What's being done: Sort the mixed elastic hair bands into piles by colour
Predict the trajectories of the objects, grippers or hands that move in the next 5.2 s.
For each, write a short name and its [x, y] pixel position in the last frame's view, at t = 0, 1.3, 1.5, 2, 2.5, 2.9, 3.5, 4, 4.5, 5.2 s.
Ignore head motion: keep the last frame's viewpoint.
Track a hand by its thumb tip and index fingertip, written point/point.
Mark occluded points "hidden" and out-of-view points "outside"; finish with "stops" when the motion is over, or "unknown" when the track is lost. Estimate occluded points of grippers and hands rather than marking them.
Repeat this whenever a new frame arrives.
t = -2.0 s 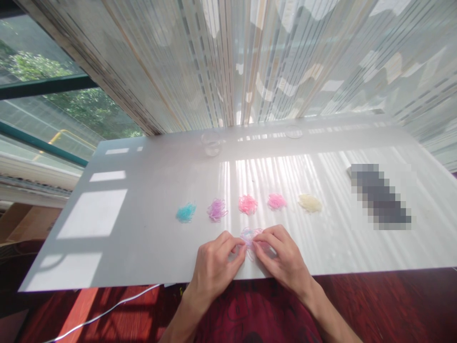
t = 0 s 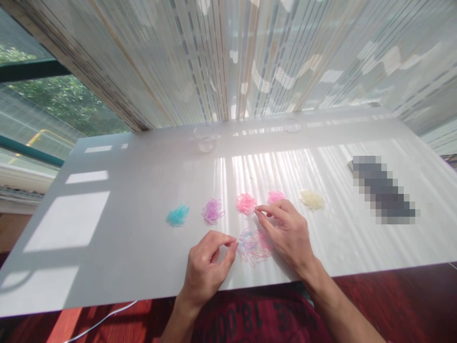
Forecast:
purple hair band: [239, 242] [216, 215] [215, 214] hidden hidden hidden hidden hidden hidden hidden
purple hair band: hidden hidden hidden hidden hidden hidden [250, 247] [249, 251] [254, 210] [279, 204]
left hand: [232, 243]/[235, 244] [210, 220]/[214, 217] [205, 218]/[209, 215] [201, 228]/[207, 220] [233, 250]/[239, 244] [233, 251]/[239, 251] [232, 251]/[237, 251] [240, 253]/[244, 251] [231, 249]/[238, 248] [231, 248]/[238, 248]
right hand: [261, 210]/[256, 210] [260, 222]/[253, 219] [260, 222]/[254, 220] [265, 223]/[260, 222] [253, 256]/[251, 256] [250, 256]/[247, 256] [257, 247]/[256, 250] [258, 251]/[253, 250] [264, 214]/[257, 214] [284, 207]/[280, 205]

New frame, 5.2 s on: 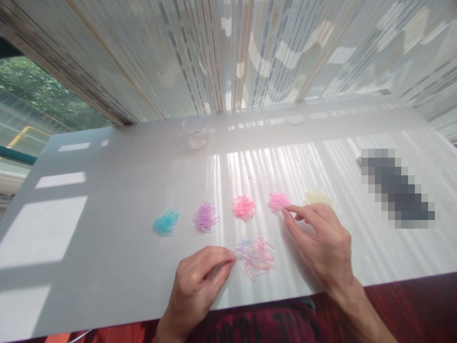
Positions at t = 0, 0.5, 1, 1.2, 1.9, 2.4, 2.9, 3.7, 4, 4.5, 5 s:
purple hair band: [281, 209] [259, 213] [206, 218] hidden hidden hidden hidden hidden hidden hidden hidden
pink hair band: hidden hidden hidden [205, 264] [224, 257] [277, 208] [284, 198] [282, 202] [282, 203] [282, 205] hidden
left hand: [227, 262]/[234, 262] [224, 264]/[234, 262] [199, 276]/[204, 276] [197, 271]/[202, 271] [214, 262]/[217, 263] [225, 256]/[229, 253] [227, 254]/[231, 254] [227, 255]/[230, 255] [227, 255]/[231, 255] [227, 255]/[231, 257] [243, 250]/[246, 229]
right hand: [288, 213]/[283, 210] [270, 217]/[265, 216] [213, 219]/[210, 222] [216, 228]/[212, 227] [235, 259]/[228, 256] [283, 215]/[279, 213] [291, 204]/[287, 202] [289, 205]/[287, 205] [290, 206]/[286, 207] [291, 208]/[288, 208] [269, 239]/[259, 237]

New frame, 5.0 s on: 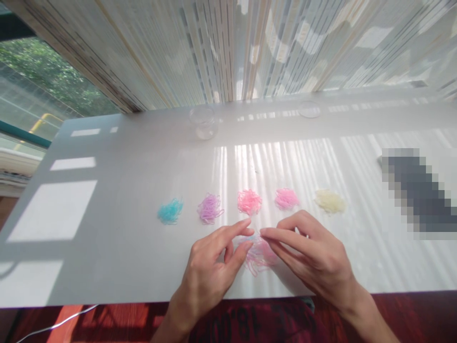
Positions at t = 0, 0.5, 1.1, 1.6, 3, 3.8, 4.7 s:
purple hair band: hidden [239, 244] [203, 207] hidden hidden hidden hidden
left hand: [246, 244]/[250, 224] [228, 245]/[233, 244] [194, 217]/[197, 214] [216, 252]/[222, 245] [228, 252]/[232, 240] [233, 253]/[236, 246] [249, 255]/[258, 252]
right hand: [274, 235]/[263, 232] [259, 247]/[248, 241] [276, 251]/[268, 245] [277, 264]/[270, 256] [275, 262]/[267, 256] [261, 250]/[255, 247] [263, 250]/[255, 246]

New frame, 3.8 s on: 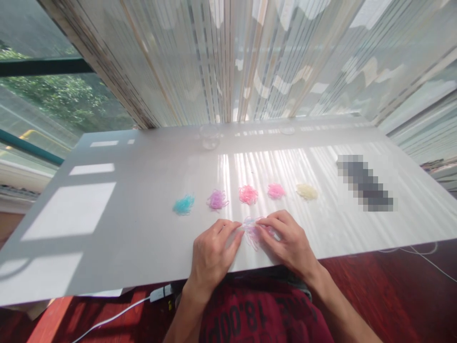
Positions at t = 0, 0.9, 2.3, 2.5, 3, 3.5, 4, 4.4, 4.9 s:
turquoise hair band: hidden hidden hidden hidden [259, 229] [259, 228] [257, 229] [178, 214] [182, 209]
left hand: [240, 231]/[241, 227] [252, 231]/[259, 227] [252, 231]/[256, 229] [252, 232]/[255, 231] [251, 234]/[257, 231] [253, 234]/[256, 230] [249, 234]/[254, 232] [172, 219]/[173, 218] [175, 213]/[179, 211]
right hand: [261, 227]/[256, 226] [262, 227]/[257, 224] [264, 230]/[256, 226] [265, 230]/[259, 227] [265, 231]/[259, 229] [266, 231]/[260, 227] [267, 230]/[262, 228] stops

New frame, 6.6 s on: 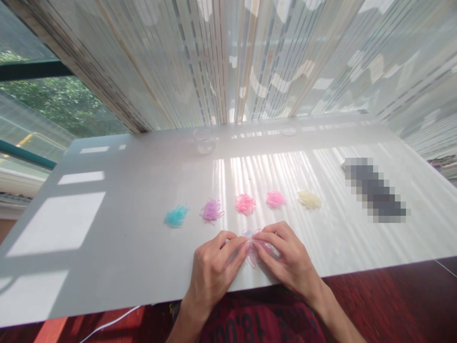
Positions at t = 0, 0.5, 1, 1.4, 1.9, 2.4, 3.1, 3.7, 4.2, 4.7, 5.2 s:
pale yellow hair band: hidden hidden hidden hidden hidden [252, 252] [325, 205] [321, 195] [319, 193] hidden hidden
left hand: [243, 245]/[246, 241] [243, 246]/[246, 244] [246, 251]/[247, 238] [244, 251]/[249, 245] [244, 252]/[248, 247] [245, 256]/[249, 255] [235, 246]/[238, 238] [235, 244]/[239, 237] [235, 244]/[239, 238] [222, 253]/[227, 245] [229, 247]/[231, 249]
right hand: [260, 243]/[253, 240] [265, 239]/[260, 239] [263, 242]/[258, 241] [260, 247]/[253, 245] [260, 251]/[256, 248] [259, 251]/[255, 250] [328, 208]/[328, 209] [329, 195]/[325, 196] [328, 195]/[320, 194] [322, 206]/[312, 199] [256, 252]/[245, 246]

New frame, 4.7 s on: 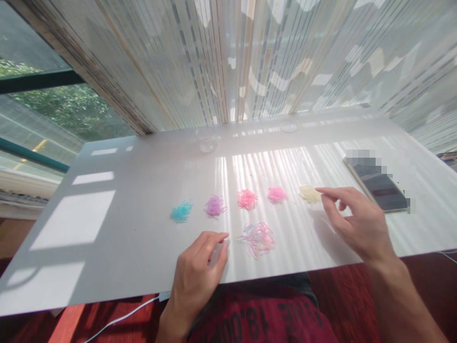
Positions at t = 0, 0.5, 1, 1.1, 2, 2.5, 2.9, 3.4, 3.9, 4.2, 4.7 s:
pale yellow hair band: hidden hidden hidden hidden hidden [255, 238] [257, 234] [257, 236] [311, 196] [316, 184] hidden
left hand: [225, 245]/[230, 237] [232, 239]/[234, 242] [240, 240]/[241, 243] [242, 241]/[244, 243] [250, 241]/[254, 237] [250, 242]/[254, 239] [251, 240]/[255, 236] [251, 240]/[254, 238] [250, 238]/[254, 235] stops
right hand: [322, 198]/[312, 192] [258, 244]/[247, 238] [256, 243]/[249, 235] [257, 242]/[250, 237] [262, 238]/[258, 235] [261, 239]/[256, 236] [263, 237]/[258, 238] [265, 238]/[259, 237] [315, 200]/[312, 199] [321, 183]/[318, 185] [326, 190]/[320, 188]

